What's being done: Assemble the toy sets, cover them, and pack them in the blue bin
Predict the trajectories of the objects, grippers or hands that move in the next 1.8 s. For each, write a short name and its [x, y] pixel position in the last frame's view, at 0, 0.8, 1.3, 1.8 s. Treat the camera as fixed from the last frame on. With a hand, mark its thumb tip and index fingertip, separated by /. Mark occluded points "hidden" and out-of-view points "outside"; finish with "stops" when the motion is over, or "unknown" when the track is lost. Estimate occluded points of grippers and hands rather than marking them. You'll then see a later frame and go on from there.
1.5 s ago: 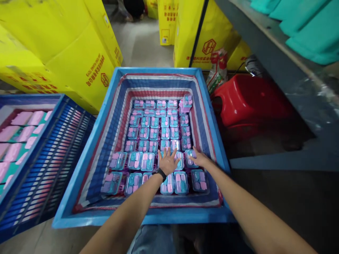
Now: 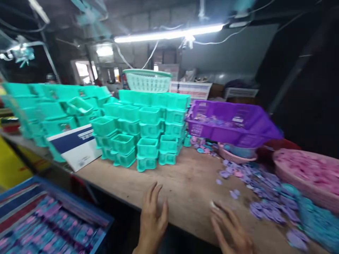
left hand: [162, 199]/[161, 187] [212, 214]/[210, 197] unknown
right hand: [213, 225]/[206, 211] [248, 224]/[246, 215] outside unknown

